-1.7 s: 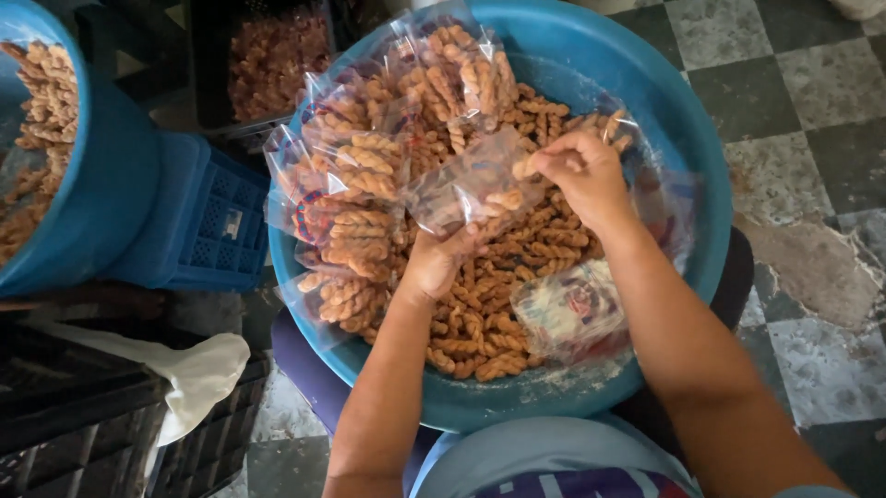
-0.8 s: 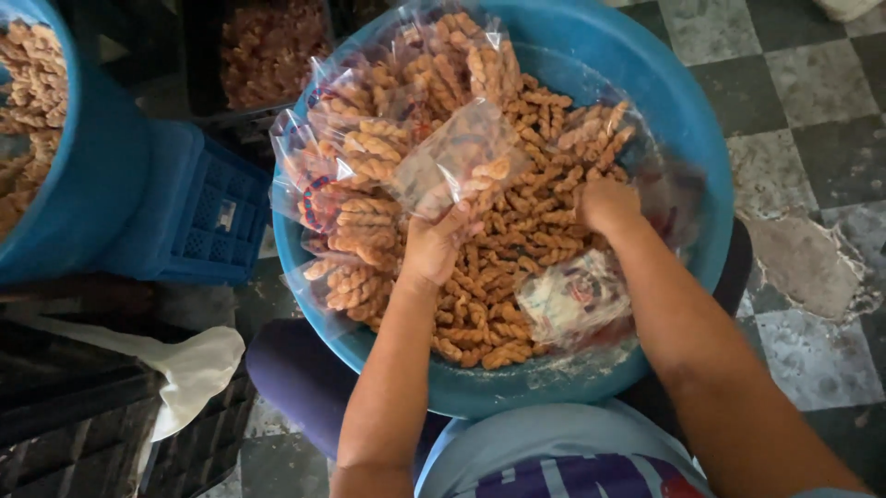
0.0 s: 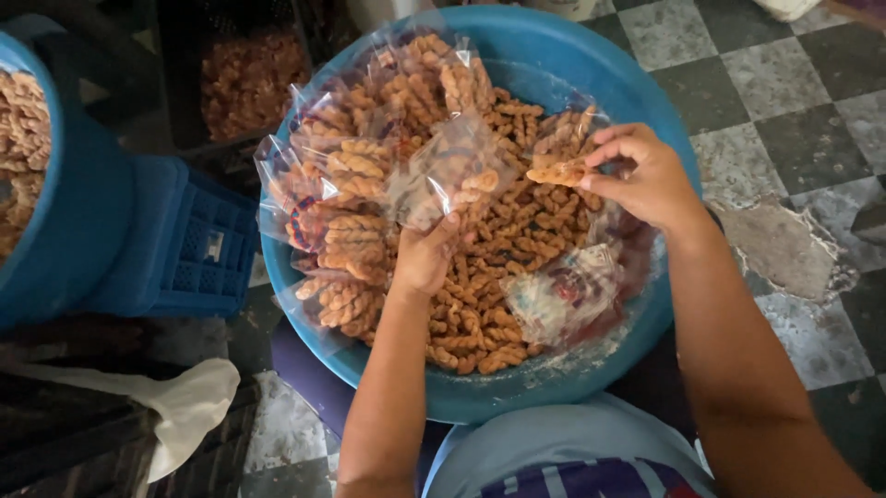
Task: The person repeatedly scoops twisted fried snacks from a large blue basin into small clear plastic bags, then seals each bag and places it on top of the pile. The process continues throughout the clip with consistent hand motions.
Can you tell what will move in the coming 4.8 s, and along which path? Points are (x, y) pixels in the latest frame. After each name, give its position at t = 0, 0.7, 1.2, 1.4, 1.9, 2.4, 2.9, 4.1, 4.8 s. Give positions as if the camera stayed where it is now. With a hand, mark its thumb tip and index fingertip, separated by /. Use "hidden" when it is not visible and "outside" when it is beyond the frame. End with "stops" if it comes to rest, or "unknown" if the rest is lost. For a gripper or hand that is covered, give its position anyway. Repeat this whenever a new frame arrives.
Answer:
clear plastic snack bag: (451, 174) (458, 185) (475, 195) (469, 202) (460, 203) (447, 199) (421, 179) (467, 202) (480, 220)
twisted fried snack: (559, 173) (526, 155) (508, 162) (490, 177) (456, 189) (441, 190) (413, 180) hidden hidden
pair of twisted fried snacks: hidden hidden hidden hidden hidden hidden hidden (529, 172) (508, 193)
left hand: (459, 209)/(452, 200) (463, 214)/(471, 197) (480, 229)/(481, 213) (480, 226)/(481, 214) (475, 219)/(481, 213) (468, 219)/(447, 188) (430, 206)/(414, 189) (435, 212)/(453, 207) (464, 218)/(466, 198)
right hand: (585, 185)/(588, 161) (541, 185)/(539, 191) (533, 163)/(550, 146) (511, 178)/(525, 164) (524, 183)/(493, 169) (477, 179)/(464, 168) (511, 223)/(497, 214) (557, 167)/(548, 137) (531, 203)/(531, 159)

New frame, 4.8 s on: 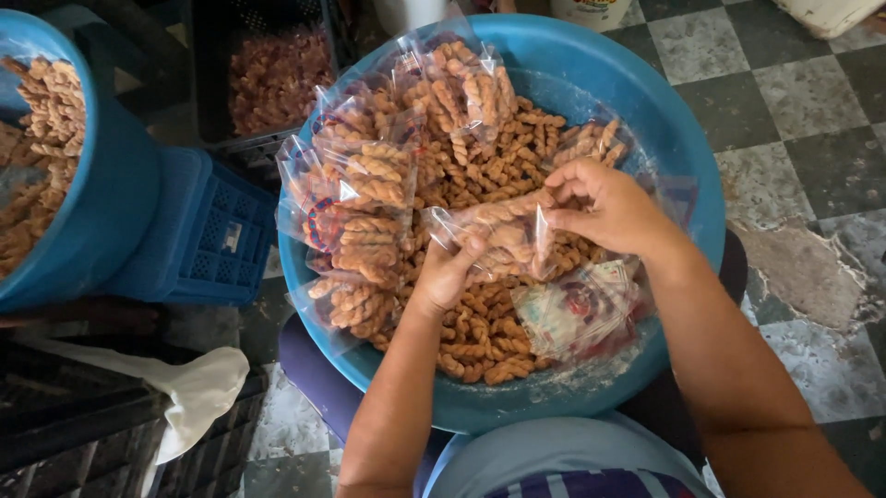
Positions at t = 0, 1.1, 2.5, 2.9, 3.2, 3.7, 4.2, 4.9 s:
clear plastic snack bag: (496, 235) (459, 222) (440, 203) (472, 204) (477, 210) (482, 217) (476, 222) (477, 208)
twisted fried snack: hidden hidden hidden hidden (567, 128) (520, 193) (491, 216) hidden
left hand: (480, 233)/(483, 212) (437, 227)/(443, 206) (426, 211)/(437, 199) (426, 203)/(445, 221) (422, 213)/(433, 217) (425, 207)/(453, 195) (403, 215)/(437, 190) (401, 220)/(427, 194)
right hand: (548, 221)/(551, 177) (506, 230)/(502, 222) (551, 161)/(550, 149) (532, 199)/(534, 200) (565, 133)/(590, 98) (529, 199)/(541, 161) (501, 218)/(509, 185) (496, 184)/(496, 189)

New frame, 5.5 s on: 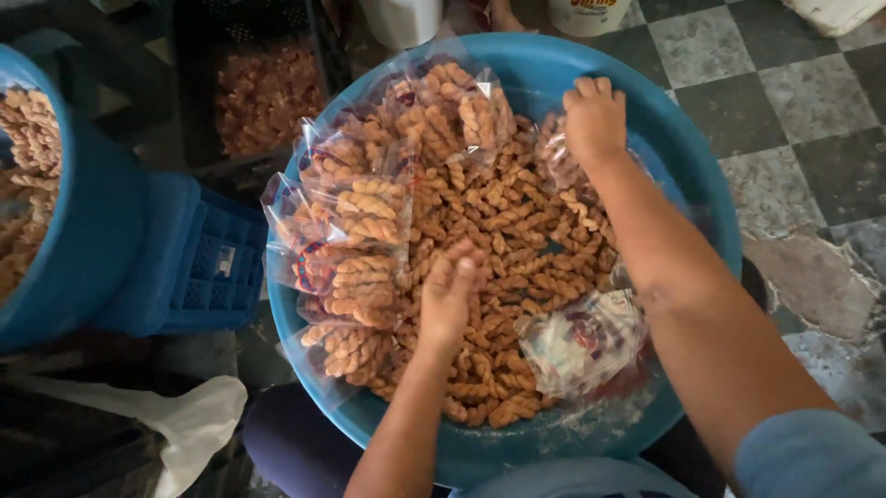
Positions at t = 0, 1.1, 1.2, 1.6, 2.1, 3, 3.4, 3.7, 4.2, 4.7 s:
clear plastic snack bag: (565, 141) (579, 155) stops
clear plastic bag with red and blue logo: hidden (556, 333) (556, 342) (559, 339) (551, 331) (511, 285) (506, 299) (507, 287) (500, 265) (515, 291)
left hand: (467, 263)/(468, 244) (521, 309)/(510, 284) (531, 305)/(502, 255) (529, 305)/(512, 299) (517, 321)/(496, 275) (475, 277)/(470, 278) (481, 279)/(477, 279) (475, 273)/(464, 286) (446, 260)/(461, 270) (530, 313)/(519, 275)
right hand: (571, 114)/(573, 101) (568, 265)/(565, 262) (554, 291)/(550, 288) (526, 296)/(540, 298) (545, 257)/(551, 234) (587, 288)/(588, 283) (548, 359)/(546, 344) (541, 342)/(538, 324) (538, 262)/(536, 249) (522, 307)/(527, 291)

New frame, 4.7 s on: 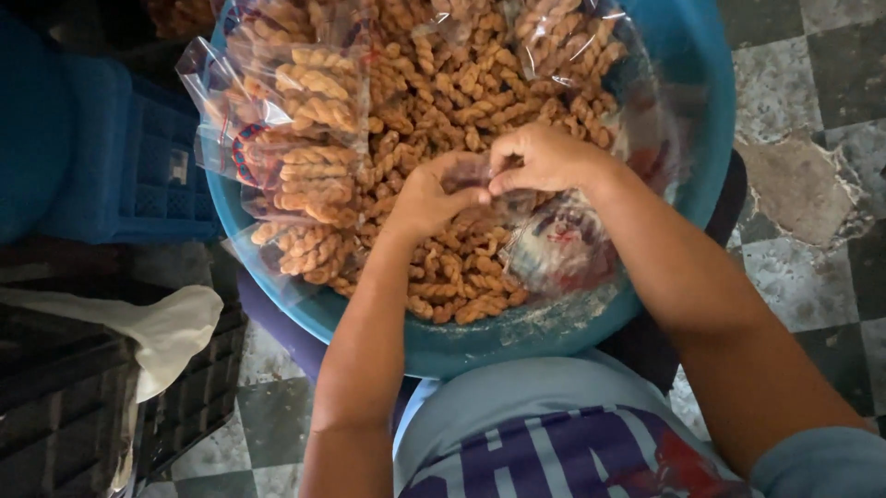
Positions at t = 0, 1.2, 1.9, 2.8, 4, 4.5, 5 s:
clear plastic bag with red and blue logo: (482, 180) (499, 122) (499, 106) (491, 130) (549, 74) (537, 64) (526, 65)
left hand: (495, 201)/(486, 160) (421, 189)/(411, 186) (468, 166)/(453, 164) (462, 163)/(452, 145) (443, 164)/(457, 172) (454, 245)/(472, 206) (471, 250)/(448, 232)
right hand: (488, 197)/(495, 180) (497, 150)/(504, 143) (464, 173)/(471, 166) (462, 192)/(460, 197) (550, 58)/(545, 64) (555, 51)/(541, 51) (594, 23)/(547, 35)

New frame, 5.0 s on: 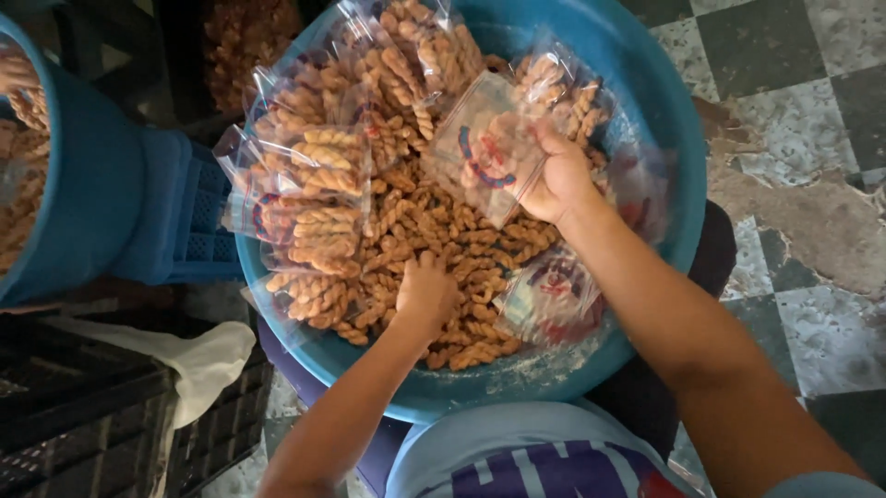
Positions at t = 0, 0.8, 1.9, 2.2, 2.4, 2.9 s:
clear plastic bag with red and blue logo: (487, 148) (492, 138) (507, 117) (509, 129) (507, 135) (484, 155)
small bunch of twisted fried snacks: hidden (394, 207) (419, 190) (394, 209) (387, 198) (405, 199)
left hand: (461, 302)/(442, 285) (381, 212)/(386, 202) (413, 199)/(406, 188) (387, 217)/(382, 211) (381, 201)/(372, 203) (416, 195)/(403, 196)
right hand: (545, 113)/(506, 123) (508, 151)/(502, 142) (506, 148)/(495, 142) (505, 152)/(503, 146) (495, 161)/(498, 155) (474, 178)/(470, 167)

